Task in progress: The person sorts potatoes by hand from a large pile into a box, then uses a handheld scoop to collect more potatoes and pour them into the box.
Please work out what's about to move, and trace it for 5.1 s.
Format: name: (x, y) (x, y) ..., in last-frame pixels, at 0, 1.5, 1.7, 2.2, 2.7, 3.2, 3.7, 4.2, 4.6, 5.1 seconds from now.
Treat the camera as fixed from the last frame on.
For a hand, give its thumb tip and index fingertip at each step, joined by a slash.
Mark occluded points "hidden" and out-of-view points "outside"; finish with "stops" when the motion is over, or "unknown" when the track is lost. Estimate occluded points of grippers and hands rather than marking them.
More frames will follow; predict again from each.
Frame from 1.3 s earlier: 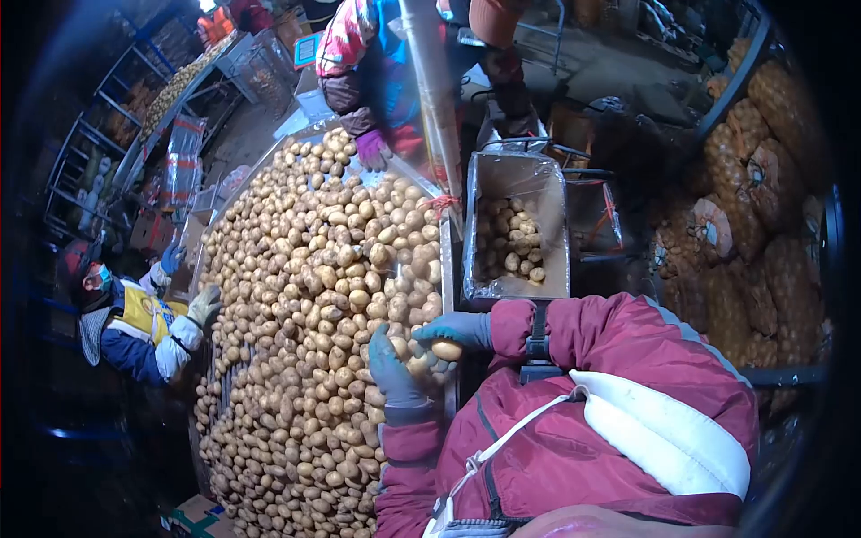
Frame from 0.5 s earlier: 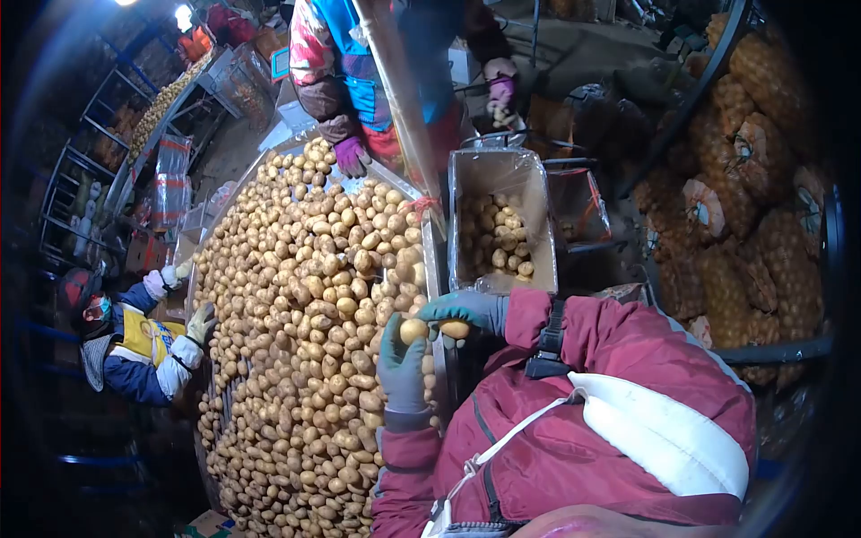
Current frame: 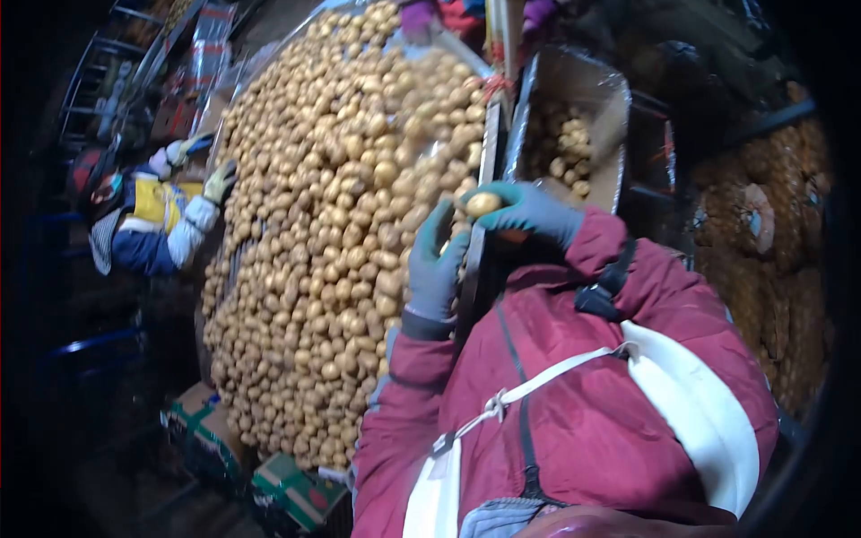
oval yellow potato: (513, 235) (515, 227) (532, 210) hidden hidden hidden hidden hidden hidden hidden
round yellow potato: (483, 204) (481, 211) (466, 208) (449, 205) (462, 229) (482, 210) (444, 201) (440, 210) (462, 228) hidden
left hand: (463, 237)/(445, 207) (480, 212)/(471, 193) (461, 209)/(457, 193) (448, 208)/(442, 195) (382, 253)/(359, 239) (383, 202)/(360, 188) (452, 195)/(444, 178) (440, 219)/(438, 205) (355, 251)/(337, 246) (352, 265)/(339, 257)
right hand: (481, 223)/(469, 201) (496, 191)/(481, 214) (510, 191)/(498, 199) (511, 144)/(496, 149) (451, 225)/(439, 226) (472, 212)/(455, 206) (460, 178)/(448, 208) (446, 180)/(433, 214) (448, 230)/(437, 235) (400, 188)/(396, 189)

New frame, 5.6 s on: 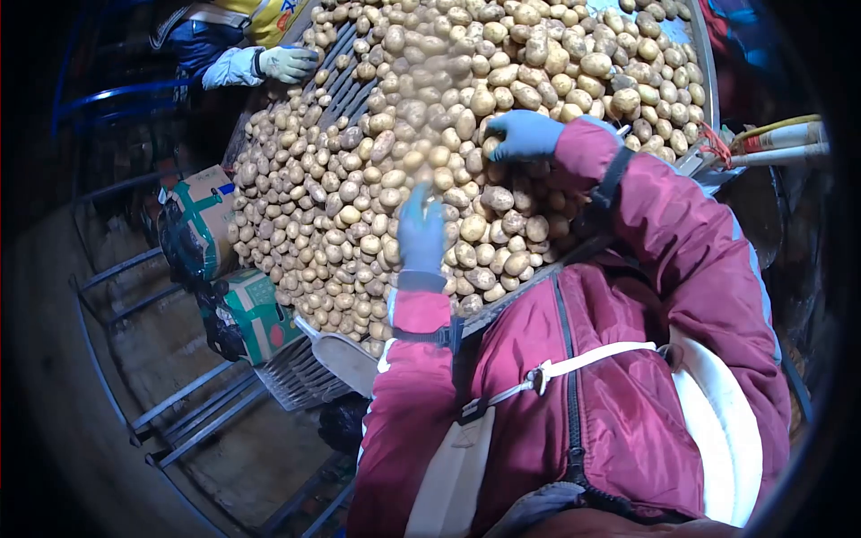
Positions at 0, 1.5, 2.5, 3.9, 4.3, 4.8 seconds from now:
left hand: (437, 204)/(424, 185) (387, 228)/(351, 224) (537, 29)/(496, 10) (489, 156)/(455, 134) (521, 109)/(476, 84) (573, 59)/(535, 31)
right hand: (495, 157)/(492, 141) (598, 134)/(599, 111) (551, 79)/(560, 33) (543, 225)/(523, 197) (543, 204)/(519, 177) (569, 114)/(558, 102)

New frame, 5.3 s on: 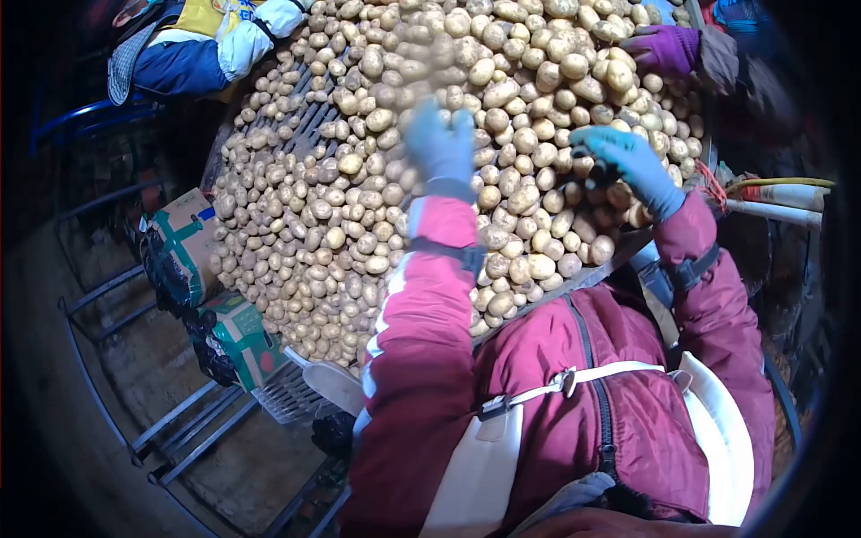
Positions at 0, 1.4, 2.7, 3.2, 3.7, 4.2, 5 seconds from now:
left hand: (468, 113)/(428, 95) (325, 192)/(291, 195) (430, 275)/(395, 263) (465, 162)/(430, 147) (387, 126)/(368, 108) (483, 212)/(478, 186) (455, 239)/(445, 213)
right hand: (590, 140)/(575, 133) (524, 156)/(523, 171) (497, 352)/(479, 334) (515, 275)/(493, 247) (472, 142)/(461, 111) (529, 118)/(516, 122) (567, 198)/(555, 202)

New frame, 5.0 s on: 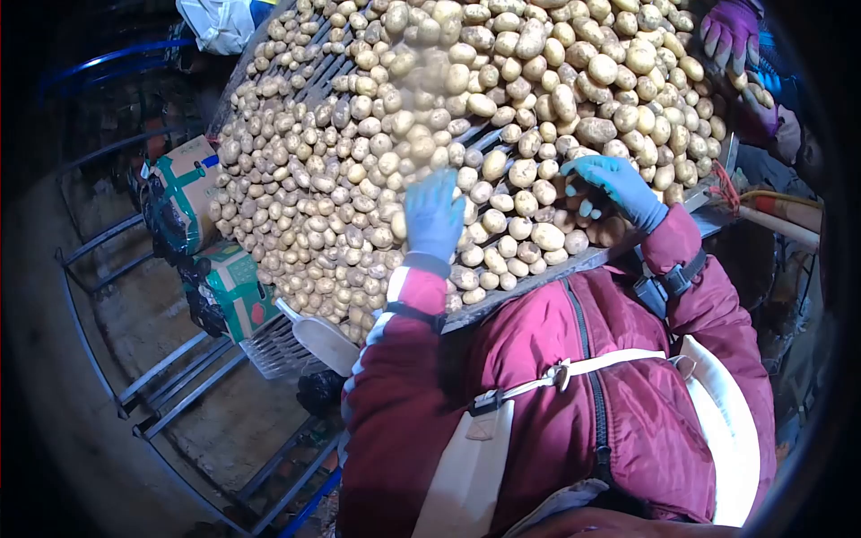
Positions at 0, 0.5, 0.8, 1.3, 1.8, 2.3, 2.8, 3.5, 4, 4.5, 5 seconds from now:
dirt-speckled potato: hidden hidden (457, 184) (401, 249) (400, 250) (493, 246) hidden hidden hidden hidden hidden
pale oval potato: hidden hidden hidden hidden (494, 224) (509, 280) hidden hidden hidden hidden hidden
oval yellow potato: hidden hidden hidden hidden hidden hidden (447, 240) (491, 273) (504, 280) (499, 289) (498, 288)
left hand: (462, 201)/(454, 172) (505, 174)/(508, 147) (443, 181)/(449, 154) (391, 232)/(411, 222) (384, 237)/(395, 220) (491, 274)/(487, 232) (447, 259)/(443, 233) (417, 263)/(404, 246) (401, 257)/(384, 233) (436, 266)/(419, 245) (418, 257)/(410, 241)
right hand: (582, 171)/(569, 174) (572, 181)/(560, 179) (519, 188)/(524, 173) (512, 190)/(515, 166) (494, 191)/(480, 204) (488, 252)/(480, 256) (721, 254)/(728, 231) (471, 264)/(468, 263) (486, 283)/(473, 260) (492, 303)/(466, 276) (487, 282)/(467, 267)

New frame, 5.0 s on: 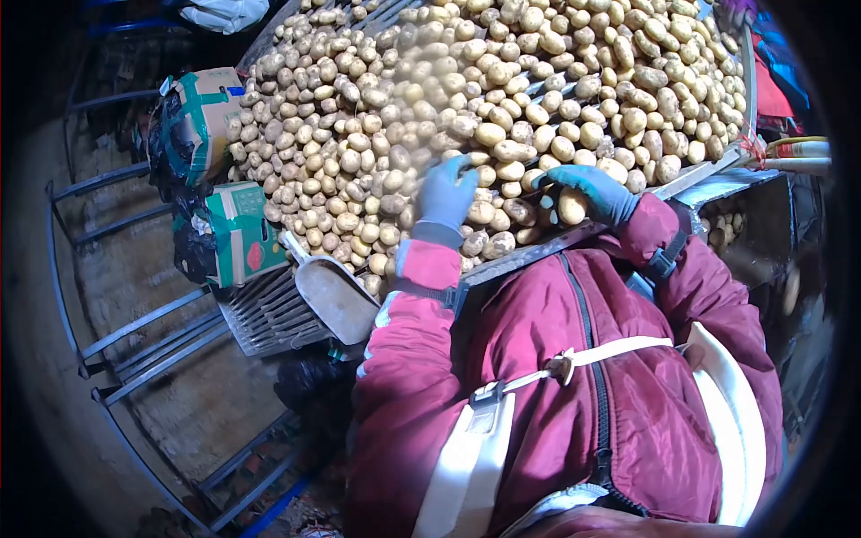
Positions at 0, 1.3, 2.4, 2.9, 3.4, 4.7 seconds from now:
metal hand scoop: (336, 299) (336, 299) (336, 299) (314, 303) (413, 225) (539, 120)
oval yellow potato: (572, 206) (580, 209) (670, 197) hidden hidden hidden
left hand: (481, 176)/(470, 162) (407, 147)/(384, 134) (347, 216)/(314, 211) (337, 265)/(305, 261) (478, 254)/(494, 235) (371, 164)/(359, 151)
right hand: (561, 199)/(539, 182) (567, 209)/(548, 184) (659, 168)/(645, 162) (639, 164)/(627, 154) (520, 153)/(502, 201) (578, 182)/(573, 194)

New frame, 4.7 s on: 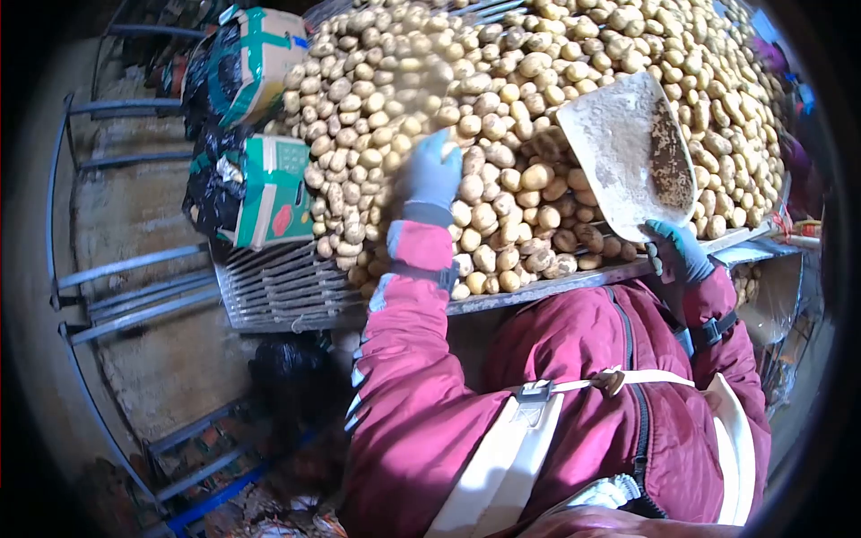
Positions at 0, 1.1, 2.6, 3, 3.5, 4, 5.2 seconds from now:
metal hand scoop: (630, 155) (658, 175) (780, 238) (744, 164) (745, 156) (739, 146) (762, 223)
left hand: (451, 151)/(440, 134) (471, 144)/(468, 125) (671, 163)/(667, 138) (553, 151)/(552, 134) (623, 69)/(598, 46) (662, 71)/(646, 46) (771, 335)/(775, 321)
right hand: (653, 220)/(645, 230) (669, 235)/(662, 251) (758, 288)/(749, 288) (741, 224)/(732, 232) (749, 209)/(740, 209) (746, 204)/(738, 213) (710, 295)/(702, 294)

